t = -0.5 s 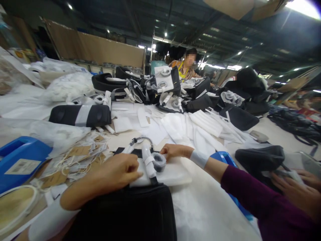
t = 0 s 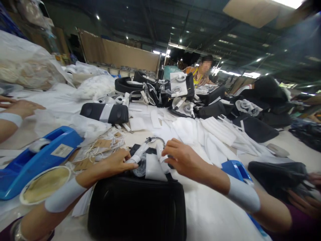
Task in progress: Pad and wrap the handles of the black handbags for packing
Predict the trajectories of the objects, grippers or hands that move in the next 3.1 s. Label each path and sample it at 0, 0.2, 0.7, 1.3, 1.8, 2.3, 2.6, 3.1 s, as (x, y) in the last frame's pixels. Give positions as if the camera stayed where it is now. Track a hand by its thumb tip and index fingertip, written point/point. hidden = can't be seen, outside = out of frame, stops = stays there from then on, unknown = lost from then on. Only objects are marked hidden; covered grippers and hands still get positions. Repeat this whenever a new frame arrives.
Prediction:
black handbag with white-wrapped handles: (137, 202) (135, 205) (130, 207) (133, 206) (137, 208) (137, 210) (137, 209) (139, 206)
white foam padding sheet: (153, 167) (146, 166) (140, 167) (147, 168) (150, 165) (152, 164) (152, 164) (149, 157)
left hand: (139, 164)/(130, 165) (136, 163)/(127, 166) (132, 157)/(132, 163) (132, 157)/(133, 162) (133, 173)/(136, 160) (132, 167)/(134, 158) (134, 164)/(137, 157) (134, 163)/(134, 156)
right hand: (169, 158)/(164, 159) (155, 174)/(147, 177) (154, 177)/(152, 182) (124, 181)/(127, 182) (122, 194)/(127, 186) (117, 203)/(129, 185) (119, 202)/(133, 191) (144, 180)/(144, 172)

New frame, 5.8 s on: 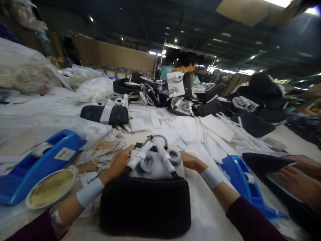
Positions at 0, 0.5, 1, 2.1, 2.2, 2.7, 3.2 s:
black handbag with white-wrapped handles: (145, 199) (146, 201) (149, 197) (148, 191) stops
white foam padding sheet: (156, 167) (157, 168) (157, 163) (154, 159) stops
left hand: (136, 156)/(134, 157) (136, 164)/(134, 167) (134, 156)/(136, 156) (134, 151)/(136, 149) (136, 151)/(136, 149) (133, 148)/(131, 150) (131, 156)/(128, 150)
right hand: (172, 164)/(172, 163) (171, 161)/(171, 163) (176, 167)/(171, 161) (171, 155)/(170, 153) (171, 156)/(170, 153) (172, 154)/(170, 153) (171, 158)/(169, 153)

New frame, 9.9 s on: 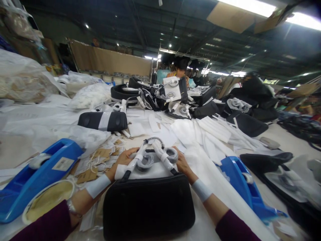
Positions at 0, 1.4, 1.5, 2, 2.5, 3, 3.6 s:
black handbag with white-wrapped handles: (149, 202) (151, 203) (151, 203) (153, 204) (152, 205) (152, 208) (145, 218)
white foam padding sheet: (151, 169) (154, 171) (154, 171) (154, 176) (156, 176) (156, 173) (150, 171)
left hand: (141, 158)/(142, 151) (124, 178)/(129, 171) (126, 178)/(132, 170) (131, 180)/(136, 172) (133, 179)/(138, 176) (131, 174)/(138, 175) (122, 210)/(133, 182)
right hand: (170, 156)/(167, 154) (176, 172)/(174, 170) (174, 173)/(173, 171) (174, 178)/(173, 175) (177, 182)/(178, 184) (182, 175)/(175, 172) (182, 197)/(176, 181)

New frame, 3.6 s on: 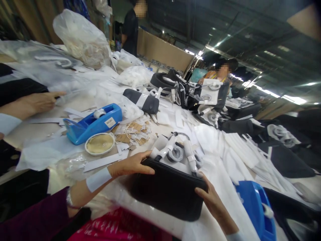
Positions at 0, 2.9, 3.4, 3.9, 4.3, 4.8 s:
black handbag with white-wrapped handles: (166, 186) (167, 181) (165, 181) (162, 179) (162, 178) (158, 181)
left hand: (155, 171)/(160, 156) (146, 162)/(138, 146) (152, 165)/(145, 149) (154, 157)/(148, 151) (155, 156)/(151, 153) (154, 157)/(155, 147)
right hand: (196, 188)/(192, 174) (210, 193)/(205, 185) (191, 182)/(200, 167) (187, 177)/(194, 168) (185, 173)/(189, 171) (181, 175)/(180, 165)

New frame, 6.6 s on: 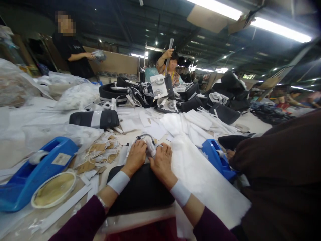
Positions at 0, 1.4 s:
right hand: (153, 158)/(156, 150) (155, 150)/(160, 143)

